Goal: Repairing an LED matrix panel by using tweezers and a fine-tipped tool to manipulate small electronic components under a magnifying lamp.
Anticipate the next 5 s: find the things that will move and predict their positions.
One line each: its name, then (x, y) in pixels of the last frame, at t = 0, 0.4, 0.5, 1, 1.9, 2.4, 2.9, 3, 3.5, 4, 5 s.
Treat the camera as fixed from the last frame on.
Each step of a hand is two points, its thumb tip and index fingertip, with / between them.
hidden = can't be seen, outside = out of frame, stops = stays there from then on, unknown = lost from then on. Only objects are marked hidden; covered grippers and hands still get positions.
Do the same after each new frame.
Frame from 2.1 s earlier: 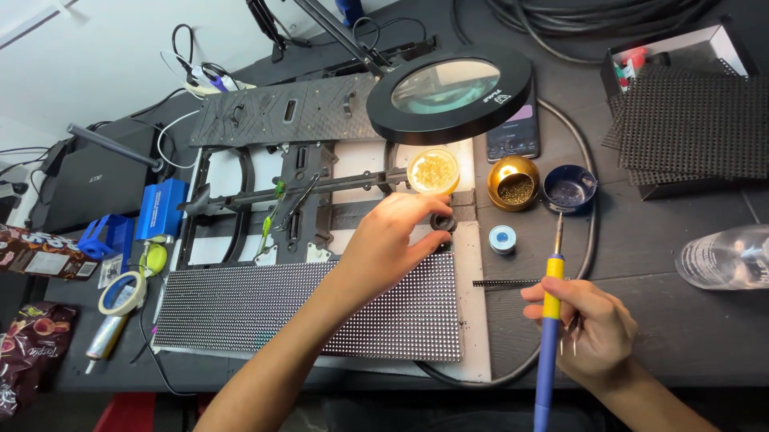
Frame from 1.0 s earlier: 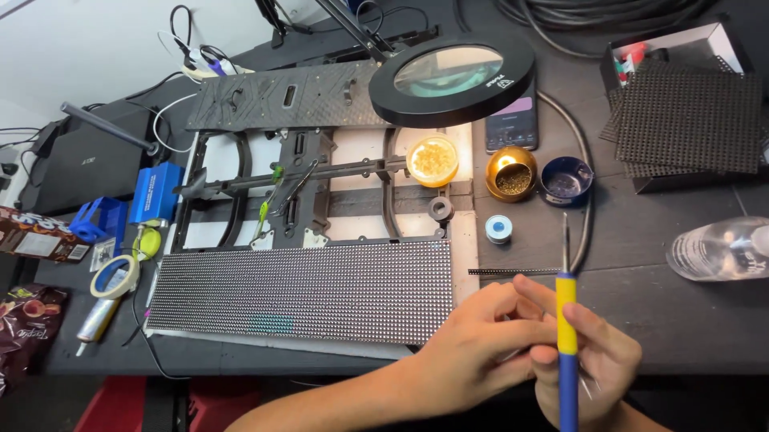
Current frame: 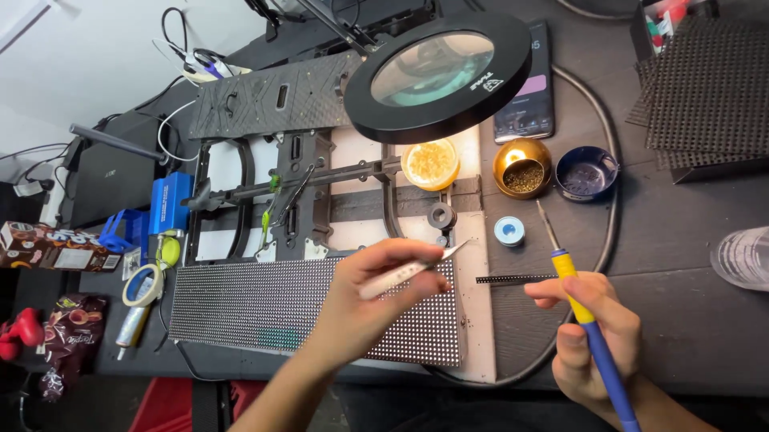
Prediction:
yellow and blue soldering iron: (576, 294) (579, 291) (581, 289) (578, 285) (571, 286) (568, 286) (567, 286) (567, 286) (536, 290) (507, 297) (493, 295)
metal tweezers: (406, 271) (429, 230) (431, 226) (426, 227) (423, 230) (420, 232) (422, 231) (422, 232) (408, 225) (401, 223) (408, 216)
left hand: (426, 291)/(441, 268) (455, 228)/(448, 230) (457, 222)/(448, 225) (451, 216)/(441, 225) (447, 220)/(434, 229) (445, 220)/(431, 232) (447, 219)/(434, 232) (446, 219)/(434, 230) (431, 218)/(424, 221) (415, 224)/(414, 224) (419, 217)/(417, 217)
right hand: (571, 331)/(573, 293) (576, 329)/(576, 291) (578, 329)/(578, 290) (576, 324)/(576, 290) (567, 324)/(564, 286) (566, 324)/(562, 287) (565, 323)/(564, 288) (565, 323)/(563, 290) (547, 337)/(535, 294) (523, 329)/(511, 299) (511, 315)/(495, 298)

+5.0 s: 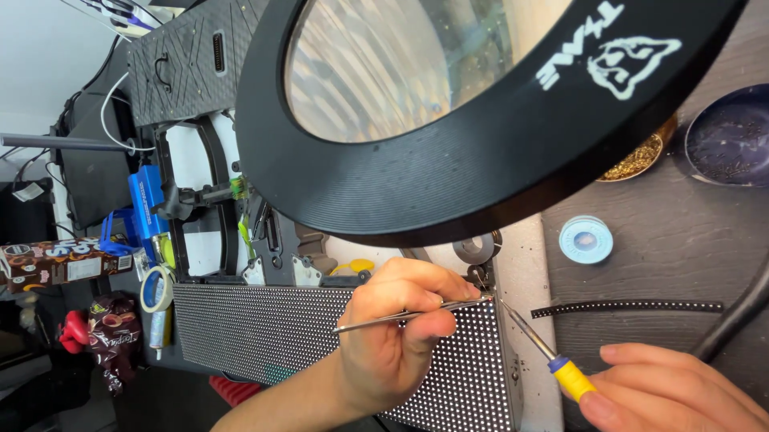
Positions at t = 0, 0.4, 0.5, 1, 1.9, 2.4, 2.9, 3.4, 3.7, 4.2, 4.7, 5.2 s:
metal tweezers: (412, 314) (418, 309) (416, 306) (418, 294) stops
left hand: (433, 325)/(431, 303) (442, 318)/(438, 303) (442, 314)/(439, 301) (441, 303)/(435, 284) (444, 303)/(434, 282) (447, 303)/(439, 282) stops
right hand: outside/(581, 394) (605, 425)/(573, 388) (603, 422)/(571, 387) (590, 420)/(565, 378) (585, 414)/(569, 382) (587, 412)/(568, 386) (584, 409)/(566, 384) (582, 408)/(566, 384) (581, 407)/(566, 382) (577, 398)/(573, 384) (581, 404)/(571, 384) (582, 404)/(568, 384)

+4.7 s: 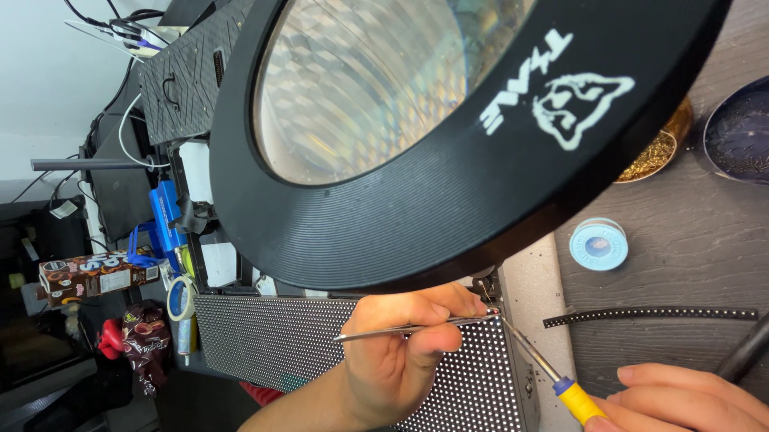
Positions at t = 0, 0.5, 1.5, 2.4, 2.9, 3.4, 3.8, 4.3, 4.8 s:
metal tweezers: (413, 329) (414, 329) (416, 329) (412, 324) (406, 321) (395, 326) stops
left hand: (440, 341)/(434, 313) (442, 341)/(434, 314) (442, 342)/(434, 315) (438, 334)/(431, 308) (433, 332)/(427, 306) (428, 339)/(418, 313) (426, 333)/(420, 315) stops

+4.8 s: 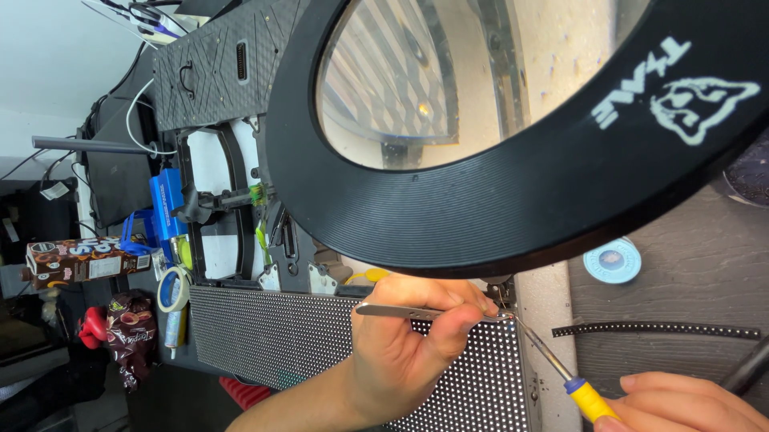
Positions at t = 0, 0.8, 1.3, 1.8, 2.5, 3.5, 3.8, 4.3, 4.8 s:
left hand: (464, 317)/(456, 305) (465, 325)/(453, 308) (460, 314)/(457, 305) (466, 321)/(453, 308) (465, 324)/(451, 307) (465, 320)/(456, 307) (464, 316)/(457, 306) (468, 304)/(475, 305) (471, 298)/(482, 310)

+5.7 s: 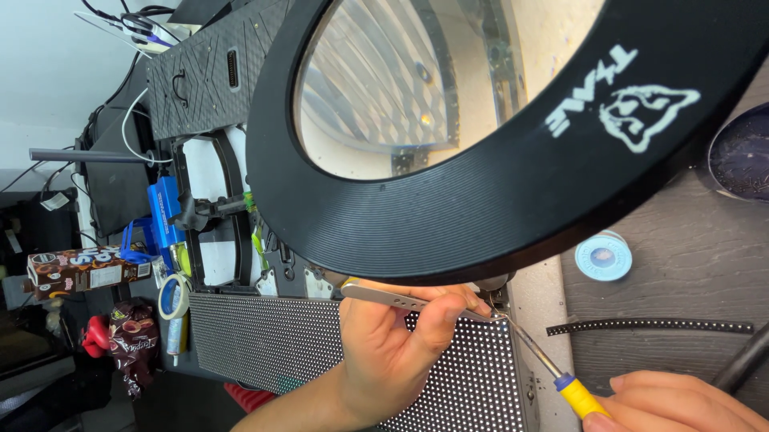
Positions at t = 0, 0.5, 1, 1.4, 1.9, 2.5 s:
yellow and blue soldering iron: (583, 402) (582, 402) (581, 402) (582, 402) (583, 403) (602, 423)
metal tweezers: (418, 305) (417, 305) (416, 305) (418, 306) (416, 309) (394, 323)
left hand: (452, 292)/(469, 304) (451, 294)/(471, 307) (453, 296)/(469, 304) (454, 297)/(470, 304) (448, 297)/(464, 305) (419, 352)/(436, 320)
right hand: outside/(577, 411) outside/(575, 411) outside/(575, 411) outside/(576, 411) outside/(575, 411) outside

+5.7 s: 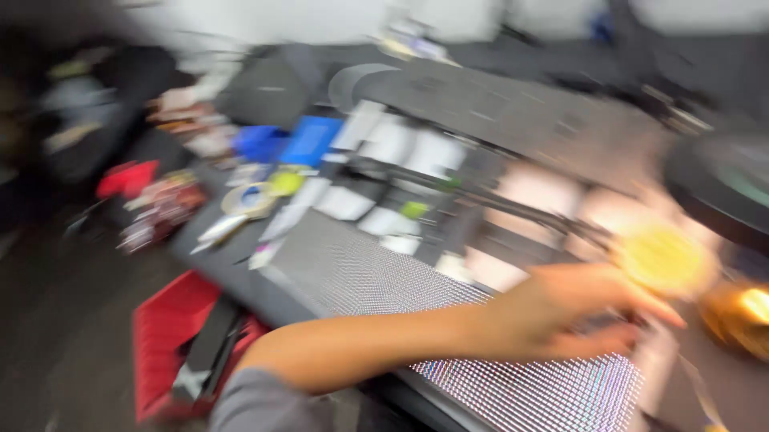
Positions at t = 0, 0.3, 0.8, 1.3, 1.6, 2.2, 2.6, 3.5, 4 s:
yellow and blue soldering iron: (714, 425) outside outside outside outside outside stops
light blue solder spool: hidden (639, 322) (663, 342) (678, 351) (685, 347) (685, 348) hidden hidden (673, 351)
left hand: (640, 340)/(674, 315) (687, 333)/(711, 317) (698, 346)/(720, 340) (711, 355)/(735, 345) (707, 358)/(735, 331) (715, 361)/(736, 344) (702, 358)/(732, 353) (710, 357)/(735, 354) (696, 352)/(726, 349)

